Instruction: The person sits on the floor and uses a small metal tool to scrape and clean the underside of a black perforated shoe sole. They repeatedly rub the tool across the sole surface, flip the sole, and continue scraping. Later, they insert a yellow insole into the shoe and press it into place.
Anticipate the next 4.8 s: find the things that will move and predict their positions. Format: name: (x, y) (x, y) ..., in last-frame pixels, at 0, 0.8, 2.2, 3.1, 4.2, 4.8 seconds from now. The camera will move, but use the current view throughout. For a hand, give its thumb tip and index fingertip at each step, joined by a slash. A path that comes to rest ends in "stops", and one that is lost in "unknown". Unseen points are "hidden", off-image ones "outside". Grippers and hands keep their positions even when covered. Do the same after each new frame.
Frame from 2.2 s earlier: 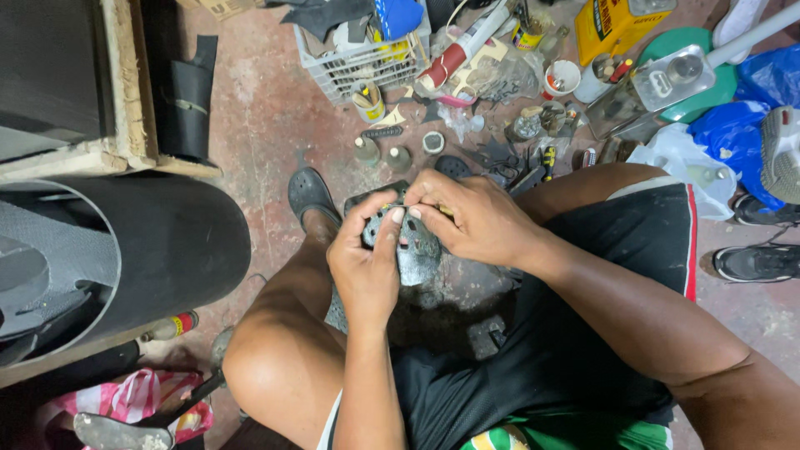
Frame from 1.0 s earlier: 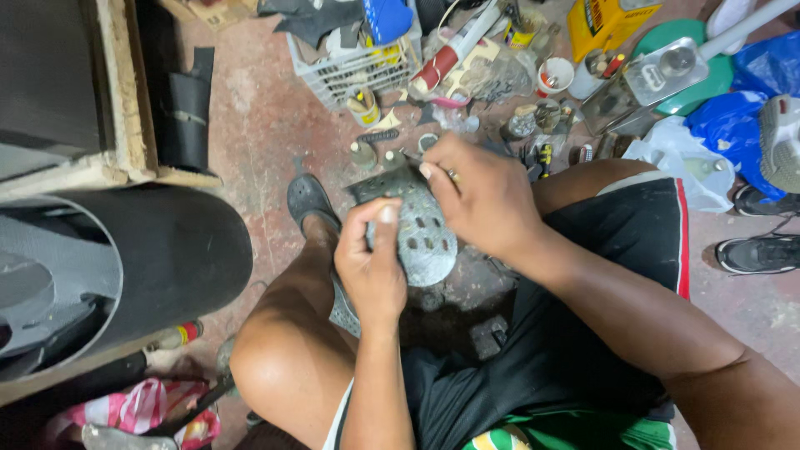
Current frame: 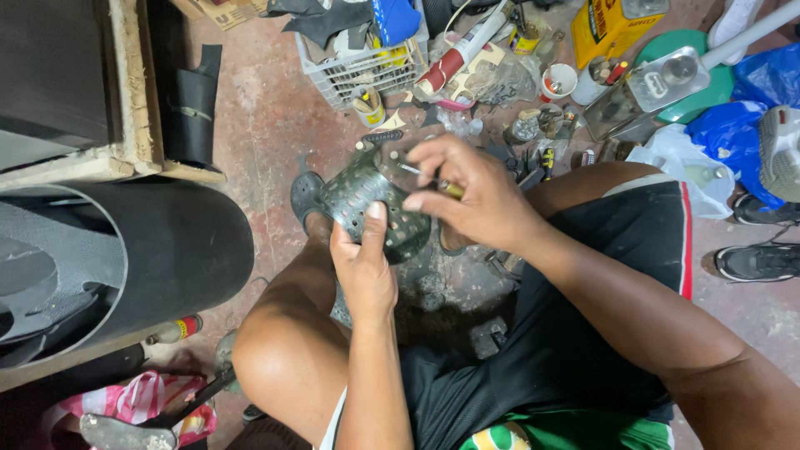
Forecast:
black perforated shoe sole: (372, 206) (348, 197) (354, 209) (356, 206) (352, 207) (373, 195)
small metal tool with yellowish handle: (431, 180) (400, 204) (407, 198) (433, 205) (402, 219) (405, 226)
left hand: (372, 207)/(374, 190) (366, 215)/(370, 199) (364, 211)/(347, 195) (377, 212)/(359, 199) (338, 213)/(340, 187) (378, 207)/(380, 192)
right hand: (416, 204)/(421, 167) (409, 207)/(402, 191) (417, 202)/(416, 194) (414, 212)/(420, 208) (409, 223)/(409, 211) (414, 233)/(423, 219)

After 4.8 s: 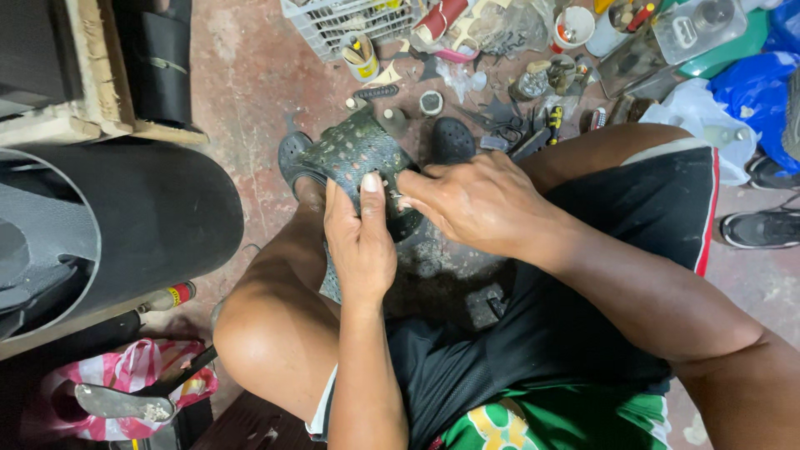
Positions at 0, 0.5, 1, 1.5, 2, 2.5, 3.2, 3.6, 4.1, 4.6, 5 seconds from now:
black perforated shoe sole: (362, 162) (371, 169) (368, 177) (372, 167) (381, 160) (358, 132) (363, 149) (376, 162) (355, 138) (377, 149) (372, 170)
small metal tool with yellowish handle: (399, 198) (404, 206) (421, 177) (438, 148) (455, 173) (448, 132) (439, 137) (445, 139) (446, 139) (448, 133) (435, 157)
left hand: (368, 177)/(371, 159) (364, 180)/(376, 161) (344, 181)/(361, 158) (319, 177)/(347, 148) (342, 175)/(353, 136) (366, 176)/(359, 138) (380, 177)/(359, 137) (415, 186)/(383, 152) (319, 180)/(329, 144) (354, 175)/(351, 154) (366, 174)/(341, 142)
right hand: (409, 206)/(419, 189) (413, 213)/(449, 207) (447, 122)/(453, 142) (413, 176)/(410, 169) (436, 205)/(449, 190) (442, 98)/(416, 125) (412, 157)/(415, 162) (419, 159)/(423, 167) (428, 168)/(422, 157) (411, 155)/(419, 142) (407, 183)/(393, 163)

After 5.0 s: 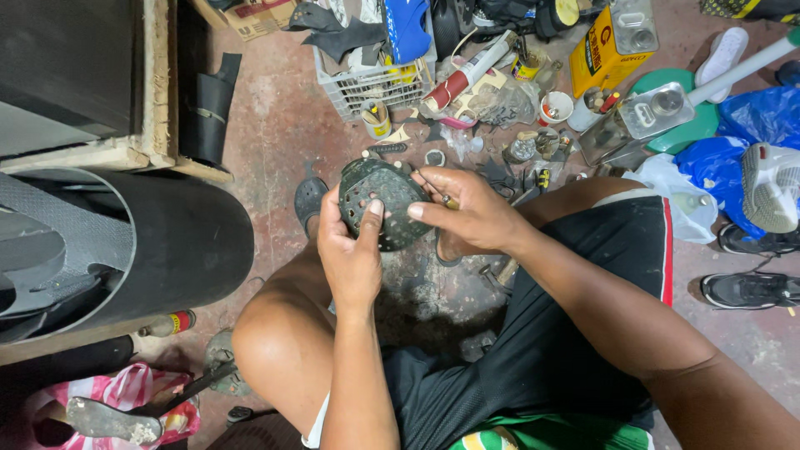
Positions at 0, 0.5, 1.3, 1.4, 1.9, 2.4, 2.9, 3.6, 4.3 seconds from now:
black perforated shoe sole: (384, 200) (390, 196) (380, 207) (378, 200) (386, 189) (387, 231) (381, 200) (250, 342) (275, 341)
small metal tool with yellowish handle: (438, 193) (439, 193) (425, 216) (431, 213) (443, 186) (435, 208) (461, 180) (608, 183) (585, 251)
left hand: (379, 203)/(360, 176) (383, 209)/(373, 197) (384, 218)/(375, 221) (385, 220)/(377, 218) (392, 228)/(384, 227) (337, 208)/(336, 219) (366, 200)/(374, 191) (212, 291)/(239, 292) (247, 280)/(269, 283)
right hand: (413, 213)/(402, 196) (408, 213)/(418, 203) (407, 225)/(394, 208) (410, 225)/(404, 214) (412, 198)/(410, 192) (409, 234)/(402, 229) (430, 161)/(420, 142) (647, 150)/(621, 157) (618, 183)/(609, 194)

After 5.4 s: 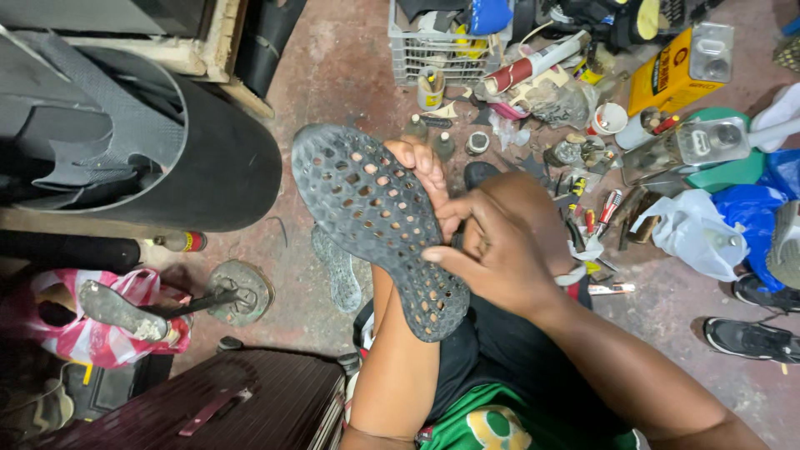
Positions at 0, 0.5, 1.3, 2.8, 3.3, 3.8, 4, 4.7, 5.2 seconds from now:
black perforated shoe sole: (379, 219) (428, 186) (444, 196) (515, 166) (518, 164) (484, 206) (491, 189) (477, 197) (480, 209)
small metal tool with yellowish handle: hidden (510, 199) (524, 221) (577, 218) (569, 213) (559, 208) (559, 205) (534, 219) (554, 224)
left hand: (379, 164)/(398, 159) (409, 184)/(413, 162) (437, 209)/(437, 185) (370, 195)/(371, 196) (485, 228)/(484, 234) (457, 204)/(457, 181) (470, 221)/(464, 203) (470, 240)/(471, 229) (439, 223)/(434, 223)
right hand: (437, 255)/(448, 219) (474, 209)/(467, 189) (478, 217)/(512, 232) (534, 198)/(555, 206) (548, 167)/(544, 143) (506, 216)/(503, 202) (508, 208)/(508, 196) (484, 238)/(483, 203) (502, 236)/(495, 203)

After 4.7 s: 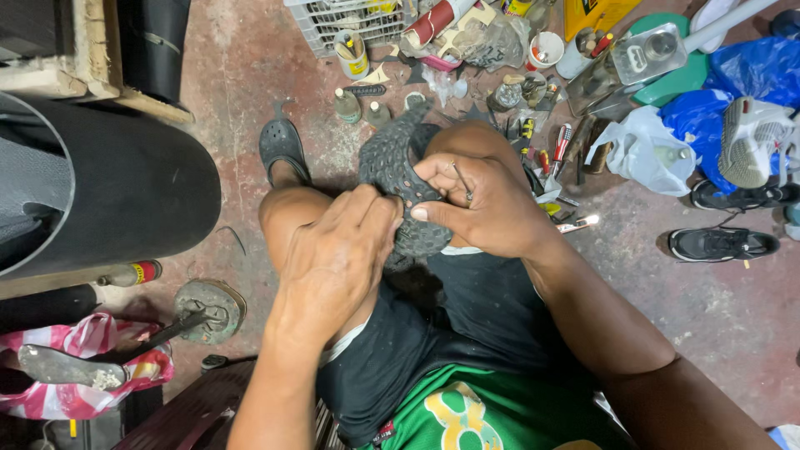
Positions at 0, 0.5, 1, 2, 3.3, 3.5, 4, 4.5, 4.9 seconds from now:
black perforated shoe sole: (396, 177) (405, 187) (409, 175) (413, 188) (411, 191) (415, 208) (405, 180) (437, 160) (420, 195)
small metal tool with yellowish handle: (465, 185) (483, 187) (488, 175) (474, 182) (454, 180) hidden hidden hidden (473, 188)
left hand: (392, 228)/(389, 217) (361, 214)/(356, 215) (350, 226)/(345, 203) (383, 226)/(396, 217) (388, 238)/(398, 231) (392, 246)/(397, 243) (392, 236)/(395, 232) (252, 240)/(263, 252) (387, 213)/(392, 197)
right hand: (418, 215)/(410, 179) (433, 211)/(419, 178) (438, 196)/(431, 162) (420, 221)/(438, 194) (414, 240)/(429, 204) (417, 242)/(435, 205) (411, 230)/(438, 208) (426, 215)/(442, 174) (423, 211)/(425, 192)

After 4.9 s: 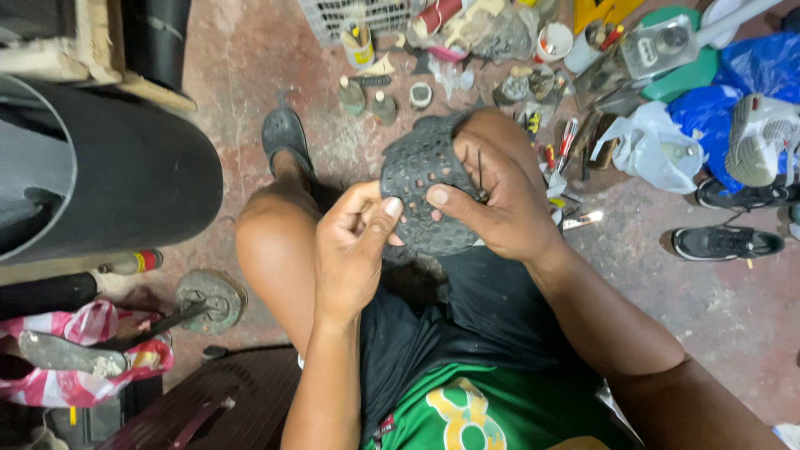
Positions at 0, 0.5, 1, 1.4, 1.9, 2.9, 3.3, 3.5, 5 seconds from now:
black perforated shoe sole: (428, 185) (419, 186) (408, 171) (407, 185) (344, 190) (367, 201) (342, 230) (341, 236) (364, 208)
small metal tool with yellowish handle: (481, 179) (482, 184) (476, 193) (484, 190) (506, 206) (436, 153) (425, 179) (416, 203) (442, 214)
left hand: (393, 203)/(398, 187) (389, 208)/(360, 186) (395, 223)/(392, 209) (360, 215)/(349, 214) (334, 184)/(341, 175) (358, 206)/(350, 198) (341, 219)/(336, 200) (338, 233)/(328, 207) (353, 227)/(348, 199)
right hand: (431, 201)/(432, 182) (426, 211)/(428, 166) (427, 220)/(415, 167) (439, 212)/(419, 168) (467, 210)/(469, 196) (394, 178)/(402, 175) (376, 223)/(385, 218) (370, 229)/(381, 224) (397, 233)/(405, 224)

